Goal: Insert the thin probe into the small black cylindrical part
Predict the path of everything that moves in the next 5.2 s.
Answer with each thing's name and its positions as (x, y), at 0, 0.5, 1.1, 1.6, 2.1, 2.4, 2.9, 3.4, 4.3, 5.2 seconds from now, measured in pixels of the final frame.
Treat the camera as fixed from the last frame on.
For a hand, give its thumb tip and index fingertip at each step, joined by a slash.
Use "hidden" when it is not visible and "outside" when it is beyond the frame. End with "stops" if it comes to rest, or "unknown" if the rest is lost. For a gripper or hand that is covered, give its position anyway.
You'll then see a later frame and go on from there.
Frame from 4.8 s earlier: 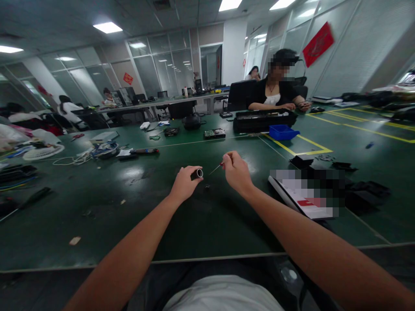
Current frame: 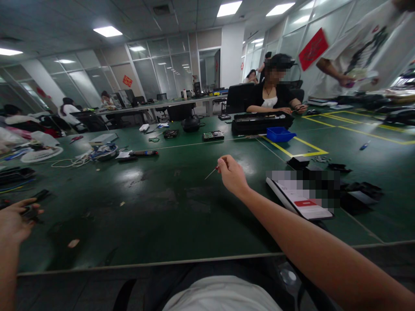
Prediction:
thin metal probe with red handle: (213, 171) (214, 171) (213, 172) (213, 176) (212, 169) (212, 168) (210, 167) (211, 170) (215, 168) (221, 160)
black cylindrical part with silver rim: (29, 213) (44, 207) (61, 200) (170, 175) (198, 178) (199, 176) (196, 174) (197, 176) (197, 173) (207, 181)
right hand: (220, 159)/(218, 165) (220, 159)/(218, 164) (217, 160)/(216, 165) (212, 163)/(215, 169) (220, 156)/(218, 162) (219, 157)/(217, 161) (215, 159)/(218, 165) (215, 161)/(214, 168) (225, 156)/(223, 164) (235, 149)/(231, 154)

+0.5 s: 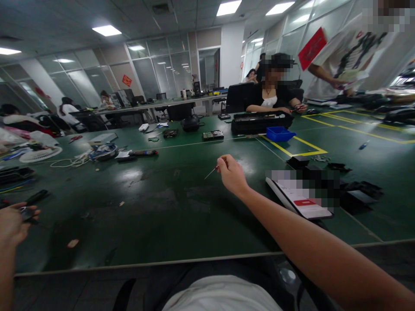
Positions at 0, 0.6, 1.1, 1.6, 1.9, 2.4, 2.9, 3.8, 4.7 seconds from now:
thin metal probe with red handle: (213, 170) (213, 171) (213, 176) (212, 168) (212, 167) (210, 167) (211, 170) (215, 168) (221, 159)
black cylindrical part with silver rim: (42, 207) (60, 200) (169, 175) (198, 178) (198, 176) (195, 174) (197, 176) (197, 172) (206, 181)
right hand: (219, 158)/(218, 164) (217, 159)/(216, 165) (212, 162)/(215, 169) (220, 155)/(218, 161) (219, 156)/(217, 161) (214, 158)/(218, 164) (215, 160)/(214, 167) (225, 155)/(222, 163) (235, 148)/(231, 154)

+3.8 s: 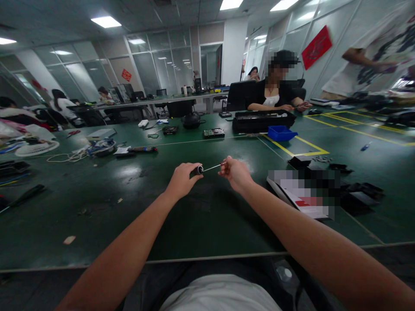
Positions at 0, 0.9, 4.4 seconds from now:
thin metal probe with red handle: (216, 166) (222, 157) (217, 164)
black cylindrical part with silver rim: (197, 170) (207, 179) hidden
left hand: (202, 176)/(202, 166) (208, 184)/(212, 174) unknown
right hand: (227, 154)/(223, 162) (237, 146)/(233, 152) (229, 151)/(225, 157)

